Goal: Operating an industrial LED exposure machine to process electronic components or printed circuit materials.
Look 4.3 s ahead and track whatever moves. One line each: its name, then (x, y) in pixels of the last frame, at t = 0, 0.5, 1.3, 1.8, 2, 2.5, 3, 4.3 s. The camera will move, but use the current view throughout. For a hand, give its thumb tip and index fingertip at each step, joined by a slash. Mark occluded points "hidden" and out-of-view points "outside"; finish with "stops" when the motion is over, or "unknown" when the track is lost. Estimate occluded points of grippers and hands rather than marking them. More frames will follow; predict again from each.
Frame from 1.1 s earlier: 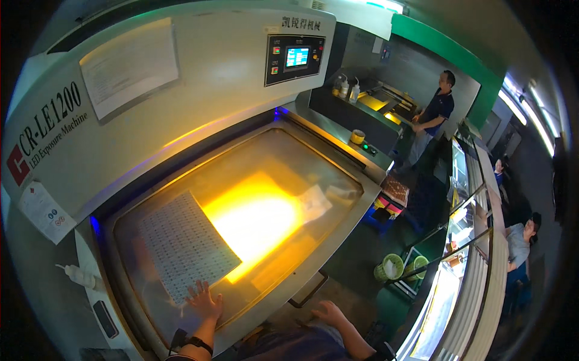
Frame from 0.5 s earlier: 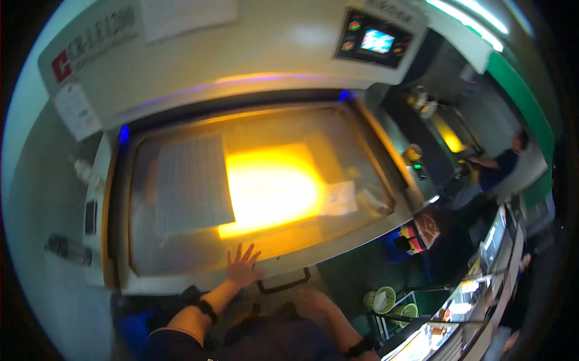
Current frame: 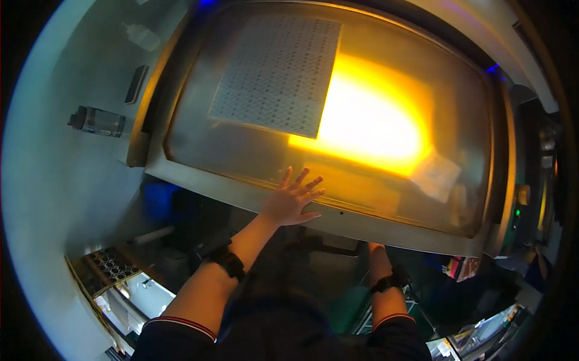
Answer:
yellow squeegee with a dark green blade: hidden (362, 259) (296, 195) (281, 50) (286, 19) (273, 109) (283, 188) (287, 173)
left hand: (319, 214)/(322, 189) (318, 210)/(321, 187) (250, 202)/(261, 171) (246, 53)/(258, 39) (250, 29)/(263, 15) (233, 103)/(242, 84) (228, 189)/(248, 167) (243, 176)/(258, 154)
right hand: (366, 223)/(371, 214) (357, 283)/(360, 276) (346, 220)/(338, 203) (328, 71)/(320, 55) (327, 31)/(318, 16) (318, 133)/(312, 113) (324, 204)/(321, 183) (330, 195)/(324, 173)

